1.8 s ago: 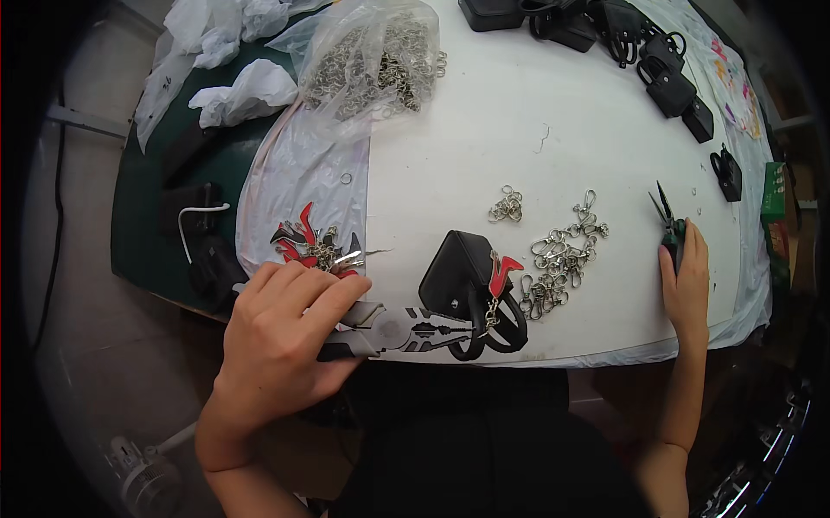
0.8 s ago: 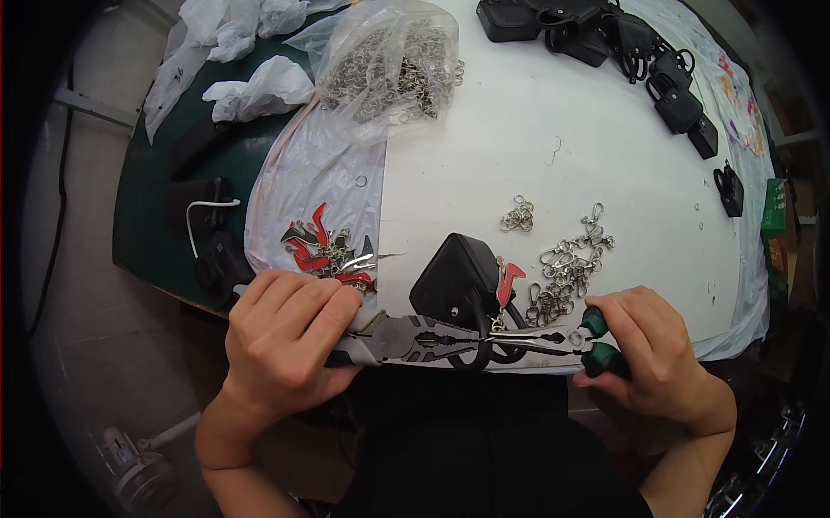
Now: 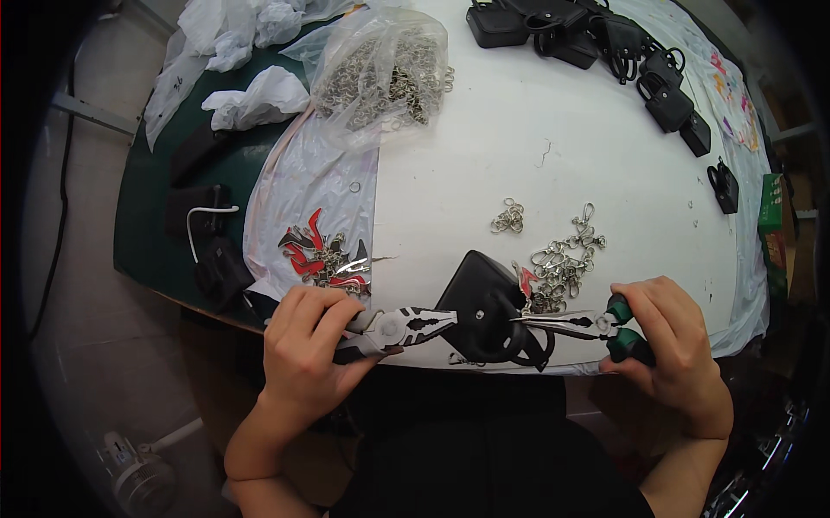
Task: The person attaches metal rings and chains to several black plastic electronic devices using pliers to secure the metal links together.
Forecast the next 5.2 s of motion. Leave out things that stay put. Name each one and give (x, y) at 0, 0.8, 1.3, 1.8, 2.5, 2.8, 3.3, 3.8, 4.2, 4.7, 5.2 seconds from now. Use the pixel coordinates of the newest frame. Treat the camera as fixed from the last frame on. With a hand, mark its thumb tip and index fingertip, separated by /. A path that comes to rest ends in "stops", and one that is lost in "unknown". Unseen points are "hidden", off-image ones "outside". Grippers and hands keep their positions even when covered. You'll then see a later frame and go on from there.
gray-handled combination pliers: (384, 330) (419, 336) stops
green-handled needle-nose pliers: (607, 325) (652, 232) stops
black mini handbag with charm: (482, 303) (507, 379) (499, 394) (498, 397) (255, 417) hidden hidden hidden hidden hidden hidden
silver clasp with chain: hidden hidden hidden hidden hidden hidden (563, 231) (534, 238) (546, 256) (547, 261) (565, 248)
small silver jump ring: hidden hidden hidden hidden hidden hidden (592, 215) (570, 253) (559, 263) (554, 270) (570, 261)
left hand: (385, 346)/(358, 311) (487, 447)/(508, 257) (491, 485)/(476, 274) (488, 468)/(482, 282) (260, 458)/(246, 395) (272, 416)/(243, 354) (540, 250)/(550, 234) (528, 249)/(523, 242) (541, 268)/(575, 192) (541, 270)/(595, 191) (557, 262)/(608, 178)
right hand: (594, 368)/(620, 287) (650, 255)/(666, 219) (518, 343)/(498, 315) (511, 356)/(501, 334) (524, 195)/(519, 182) (500, 212)/(510, 203) (599, 219)/(592, 210) (575, 260)/(571, 248) (567, 272)/(566, 261) (561, 281)/(562, 268) (575, 273)/(576, 261)

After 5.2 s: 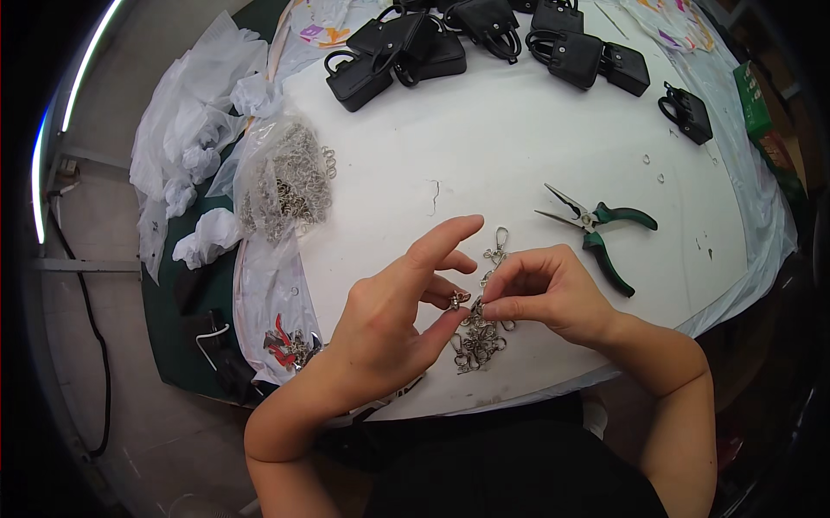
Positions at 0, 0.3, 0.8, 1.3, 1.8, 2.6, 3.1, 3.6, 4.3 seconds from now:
gray-handled combination pliers: (379, 404) (379, 404) (379, 404) (379, 404) (379, 404) (379, 404) (372, 394) (308, 406) (364, 411)
black mini handbag: (407, 40) (407, 40) (407, 40) (420, 195) (391, 331) (374, 339) (418, 361) (399, 382) (404, 372)
silver clasp with chain: (459, 300) (470, 310) (497, 288) (526, 264) (432, 353) hidden hidden hidden (427, 390)
small silver jump ring: (479, 306) (481, 307) (513, 259) (543, 253) (444, 357) (406, 339) (430, 343) (425, 389) (422, 399)
left hand: (460, 314)/(469, 219) (471, 320)/(479, 222) (469, 242)/(463, 157) (397, 151)/(415, 169) (422, 383)/(370, 282) (416, 380)/(332, 337) (394, 409)/(363, 395) (326, 427)/(302, 423) (339, 435)/(305, 423)
right hand: (487, 316)/(486, 303) (489, 312)/(487, 302) (518, 267)/(523, 257) (541, 264)/(550, 251) (449, 378)/(454, 363) (414, 345)/(403, 338) (438, 348)/(438, 342) (436, 388)/(423, 387) (430, 392)/(423, 395)

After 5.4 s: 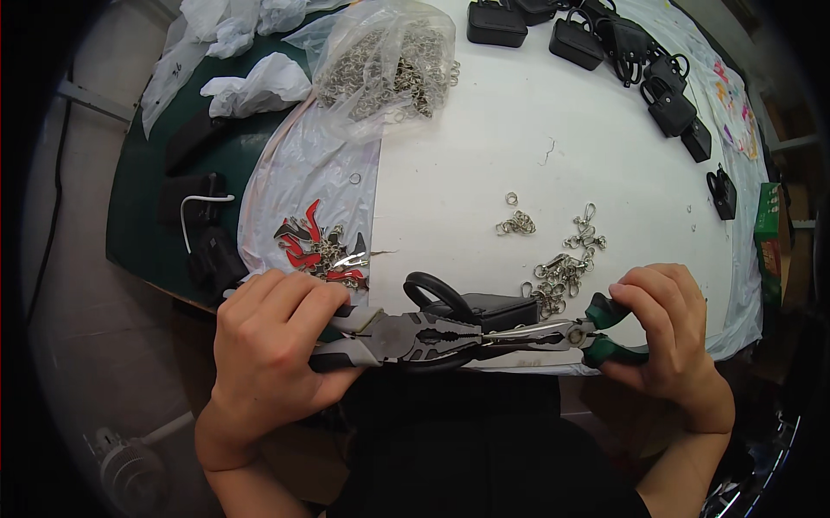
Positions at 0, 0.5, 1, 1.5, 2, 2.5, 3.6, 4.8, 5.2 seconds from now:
gray-handled combination pliers: (386, 337) (387, 341) (386, 335) (444, 339) stops
green-handled needle-nose pliers: (582, 334) (585, 343) (618, 326) (569, 330) (662, 236) stops
black mini handbag: (482, 315) (476, 321) (509, 323) (445, 333) (468, 251) (468, 251) (468, 251) (480, 274) (457, 294)
red high-heel shoe charm: (311, 218) (311, 218) (311, 218) (311, 218) (317, 213) (322, 210) (296, 185) (536, 245) hidden
small silver jump ring: (355, 179) (355, 179) (355, 179) (355, 179) (355, 179) (359, 180) (377, 199) (596, 218) (513, 287)
left hand: (350, 345)/(334, 299) (339, 341)/(327, 292) (389, 357)/(352, 309) (464, 363)/(433, 300) (387, 245)/(371, 200) (336, 235)/(322, 210) (298, 173)/(297, 179) (469, 307)/(454, 285) (466, 289)/(468, 258)
right hand: (595, 349)/(618, 287) (585, 376)/(603, 312) (622, 354)/(639, 289) (581, 354)/(585, 292) (649, 248)/(667, 212) (371, 185)/(371, 167) (403, 208)/(402, 196) (590, 216)/(566, 211) (515, 290)/(510, 282)

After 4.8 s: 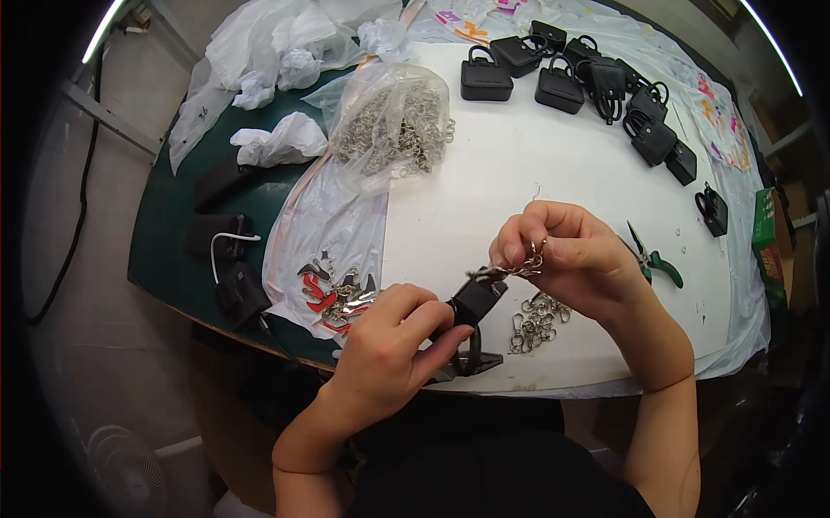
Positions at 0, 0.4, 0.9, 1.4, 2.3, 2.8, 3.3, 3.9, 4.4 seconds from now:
gray-handled combination pliers: (450, 366) (450, 366) (450, 366) (450, 366) (450, 366) (450, 366) (436, 369) (421, 371) (424, 382)
black mini handbag: (472, 306) (454, 324) (480, 336) (477, 337) (478, 346) (456, 310) (481, 305) (482, 326) (494, 339)
small silver jump ring: (537, 246) (493, 311) (485, 303) hidden hidden (496, 331) hidden hidden hidden
left hand: (462, 334)/(448, 315) (461, 318)/(462, 292) (481, 309)/(484, 285) (471, 316)/(462, 294) (486, 338)/(476, 314) (478, 339)/(484, 334) (419, 397)/(403, 376) (400, 395)/(372, 369) (379, 407)/(368, 375)
right hand: (551, 247)/(532, 245) (501, 317)/(497, 310) (495, 318)/(497, 304) (488, 310)/(481, 295) (501, 334)/(491, 316) (501, 342)/(509, 329) (519, 337)/(525, 325) (520, 368)/(530, 355) (518, 385)/(521, 373)

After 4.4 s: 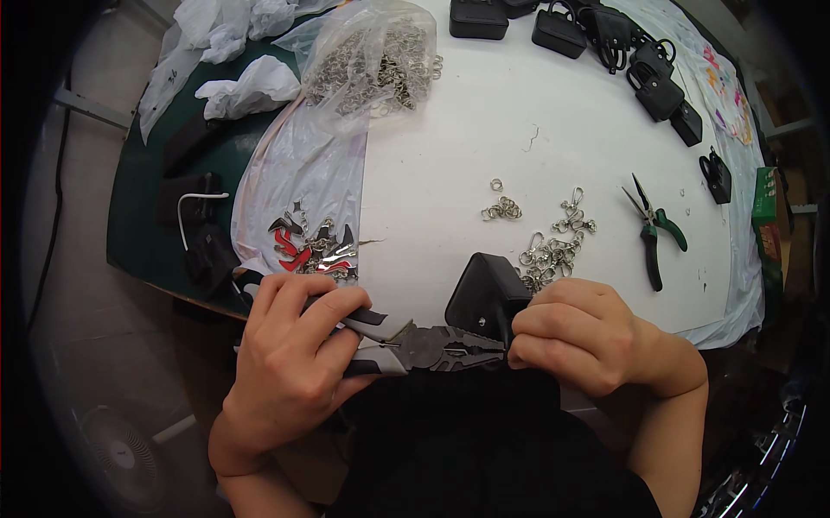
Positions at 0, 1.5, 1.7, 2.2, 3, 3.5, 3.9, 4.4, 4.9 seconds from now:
gray-handled combination pliers: (409, 348) (359, 319) (363, 316) (383, 308) (428, 323) stops
green-handled needle-nose pliers: (651, 220) (577, 319) (574, 322) (597, 306) (634, 238) (653, 219) stops
black mini handbag: (488, 298) (440, 274) (437, 262) (472, 279) (391, 337) (382, 349) (243, 412) hidden hidden
silver clasp with chain: hidden hidden hidden hidden (394, 350) (414, 335) (256, 406) hidden hidden
red high-heel shoe charm: hidden (502, 294) (504, 282) (532, 286) (429, 368) (424, 358) hidden hidden hidden
small silver jump ring: (495, 185) (495, 185) (495, 185) (495, 185) (495, 185) (495, 185) (493, 188) (507, 189) (521, 191)
left hand: (360, 379)/(343, 344) (336, 329)/(323, 285) (341, 322)/(328, 274) (387, 333)/(353, 288) (400, 353)/(369, 339) (400, 346)/(391, 317) (250, 424)/(240, 395) (471, 281)/(474, 256) (517, 265)/(530, 237)
right hand: (516, 353)/(520, 339) (570, 355)/(604, 277) (559, 368)/(587, 291) (587, 349)/(613, 277) (630, 267)/(649, 227) (518, 194)/(514, 178) (504, 191)/(501, 185) (522, 183)/(522, 182) (527, 197)/(522, 183)

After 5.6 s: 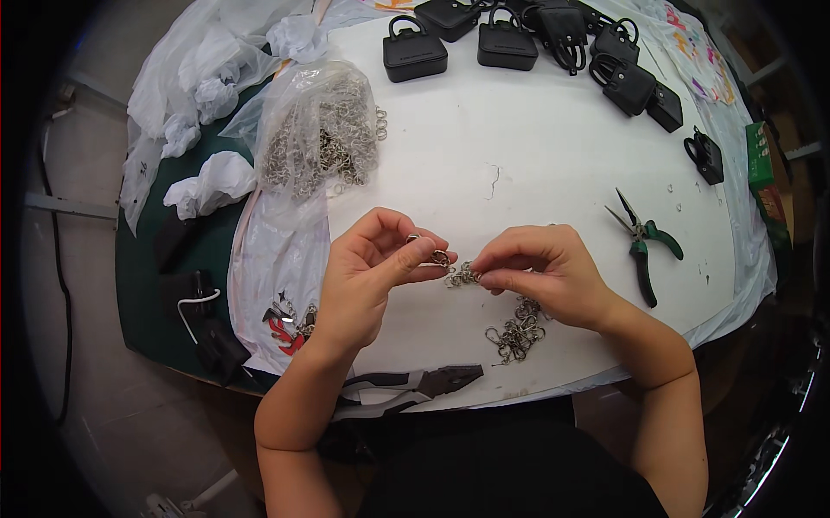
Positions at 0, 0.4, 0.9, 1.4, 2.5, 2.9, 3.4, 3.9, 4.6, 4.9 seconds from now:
gray-handled combination pliers: (418, 387) (418, 387) (418, 387) (418, 387) (418, 387) (418, 387) (418, 387) (422, 381) (378, 387) (392, 396)
black mini handbag: (415, 57) (415, 57) (415, 57) (411, 46) (417, 370) (401, 379) (397, 373) (432, 329) (457, 361) (456, 370)
silver clasp with chain: (436, 258) (445, 263) (460, 288) (572, 259) hidden hidden hidden hidden hidden hidden
small silver jump ring: (475, 273) (466, 272) (482, 264) (539, 245) (479, 379) hidden hidden hidden hidden (478, 395)
left hand: (426, 241)/(415, 234) (437, 256)/(427, 247) (448, 311)/(432, 300) (446, 63)/(380, 34) (376, 361)/(419, 308) (370, 386)/(402, 315) (395, 402)/(390, 336) (417, 403)/(390, 390) (342, 416)/(315, 403) (346, 419)/(322, 412)
right hand: (486, 279)/(478, 268) (475, 272)/(467, 267) (491, 260)/(480, 260) (540, 253)/(542, 244) (488, 382)/(487, 374) (468, 386)/(461, 374) (463, 347)/(462, 344) (475, 331)/(481, 331) (485, 369)/(505, 366) (475, 382)/(496, 377)

